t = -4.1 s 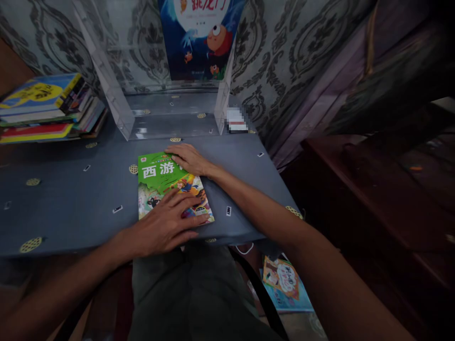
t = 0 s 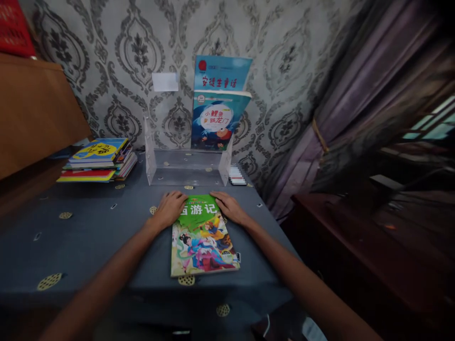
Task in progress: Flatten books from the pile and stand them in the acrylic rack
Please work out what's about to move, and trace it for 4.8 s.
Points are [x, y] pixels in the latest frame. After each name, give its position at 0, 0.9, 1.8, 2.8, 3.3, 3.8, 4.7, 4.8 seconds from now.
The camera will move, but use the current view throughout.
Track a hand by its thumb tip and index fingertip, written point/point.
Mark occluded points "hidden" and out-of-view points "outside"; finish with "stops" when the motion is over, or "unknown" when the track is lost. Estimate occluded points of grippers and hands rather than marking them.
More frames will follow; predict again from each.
green Journey to the West book: [201, 230] [196, 231] [187, 225] [187, 213] [188, 213] [190, 219] [183, 233] [183, 233]
left hand: [184, 203]/[188, 201] [224, 288]/[231, 267] [166, 251]/[173, 234] [172, 218]/[158, 204] [175, 216]/[161, 203] [172, 206]/[166, 196] [195, 200]/[192, 200] [195, 199]/[191, 200]
right hand: [215, 201]/[207, 195] [216, 203]/[209, 198] [228, 194]/[211, 203] [213, 207]/[208, 207] [212, 207]/[211, 209] [224, 201]/[217, 208] [218, 250]/[216, 264] [218, 249]/[217, 263]

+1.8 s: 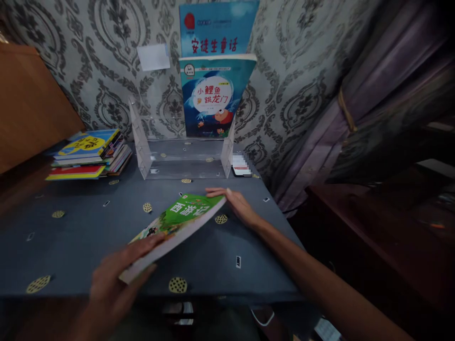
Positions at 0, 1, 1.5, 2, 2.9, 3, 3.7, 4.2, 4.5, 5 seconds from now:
green Journey to the West book: [175, 227] [178, 211] [179, 212] [182, 219] [174, 234] [174, 234] [174, 235] stops
left hand: [147, 260]/[154, 242] [159, 220]/[147, 202] [161, 217]/[149, 201] [159, 205]/[157, 192] [190, 194]/[188, 194] [191, 194]/[188, 194] [191, 195]/[185, 196] [191, 195]/[185, 197] [190, 195]/[186, 197] [180, 211]/[181, 206]
right hand: [225, 189]/[207, 199] [208, 204]/[204, 203] [207, 204]/[207, 206] [219, 197]/[213, 205] [208, 260]/[209, 270] [208, 259]/[210, 270] [200, 240]/[203, 248] [202, 221]/[198, 225] [202, 218]/[195, 212] [201, 201]/[193, 196]

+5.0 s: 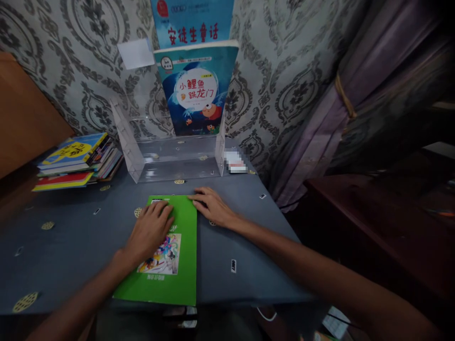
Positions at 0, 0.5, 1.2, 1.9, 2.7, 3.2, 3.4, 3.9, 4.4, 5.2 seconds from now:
green Journey to the West book: [164, 243] [158, 248] [158, 245] [156, 245] [159, 245] [157, 246] [157, 245] [154, 240] [154, 228] [158, 231]
left hand: [171, 215]/[173, 209] [174, 216]/[175, 213] [195, 220]/[190, 219] [195, 216]/[189, 220] [195, 220]/[190, 221] [183, 259]/[186, 226] [144, 306]/[165, 248] [157, 293]/[168, 247] [178, 266]/[174, 238] [177, 264]/[180, 246]
right hand: [193, 202]/[186, 198] [194, 194]/[191, 201] [201, 189]/[196, 196] [205, 185]/[198, 191] [201, 195]/[199, 207] [198, 204]/[199, 213] [197, 205]/[195, 210] [190, 201]/[184, 202] [176, 201]/[170, 198] [179, 228]/[181, 240]

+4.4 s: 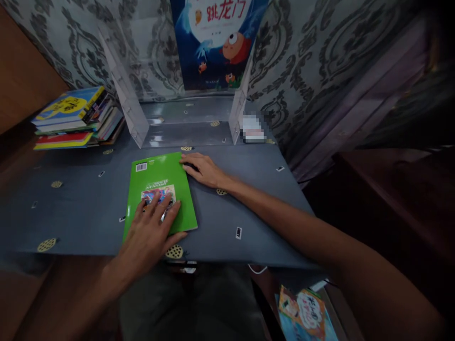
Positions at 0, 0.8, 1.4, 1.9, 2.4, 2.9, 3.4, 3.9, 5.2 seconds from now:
green Journey to the West book: [159, 192] [163, 195] [162, 195] [160, 192] [159, 196] [158, 197] [160, 196] [161, 195] [181, 177]
left hand: [183, 228]/[180, 204] [182, 227]/[186, 211] [183, 228]/[185, 213] [178, 224]/[182, 210] [179, 158]/[183, 153] [170, 152]/[176, 149] [149, 172]/[154, 163] [121, 205]/[140, 194] [138, 162]/[147, 167]
right hand: [183, 167]/[176, 164] [185, 193]/[186, 205] [192, 213]/[197, 226] [193, 227]/[200, 237] [191, 228]/[199, 237] [174, 178]/[169, 176] [172, 166]/[166, 159] stops

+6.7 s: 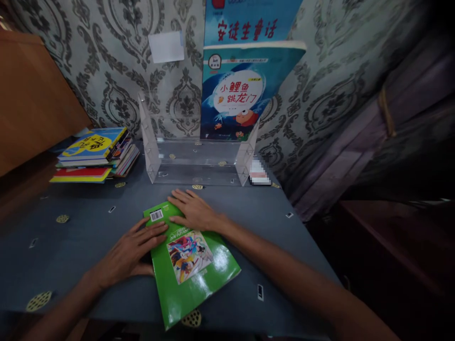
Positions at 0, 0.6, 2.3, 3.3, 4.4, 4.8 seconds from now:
green Journey to the West book: [186, 251] [186, 251] [203, 224] [202, 231] stops
right hand: [169, 220]/[168, 199] [199, 285]/[190, 245] [224, 205]/[215, 208] [217, 212]/[212, 212] [193, 214]/[189, 198] [211, 196]/[202, 191]

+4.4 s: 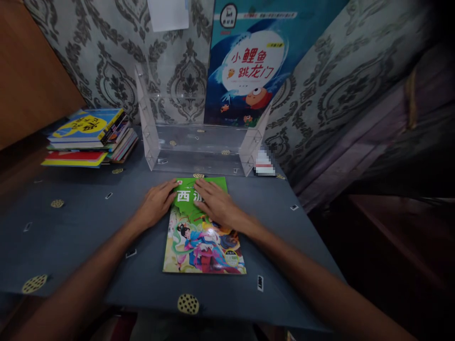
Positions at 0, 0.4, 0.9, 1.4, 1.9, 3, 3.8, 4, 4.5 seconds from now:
green Journey to the West book: [203, 222] [202, 221] [204, 220] [202, 223] [204, 221] [201, 221] [207, 218] [216, 203] [223, 187]
left hand: [176, 193]/[181, 185] [177, 195]/[181, 186] [234, 271]/[250, 255] [189, 204]/[189, 188] [175, 191]/[172, 182] [171, 187]/[177, 188] [177, 183]/[186, 179] [182, 163]/[184, 162] [191, 160]/[190, 176]
right hand: [194, 203]/[189, 186] [213, 185]/[203, 179] [213, 183]/[203, 180] [213, 192]/[209, 183] [212, 215]/[211, 195] [226, 199]/[214, 196] [239, 195]/[225, 192] [253, 180]/[235, 176] [259, 181]/[242, 175]

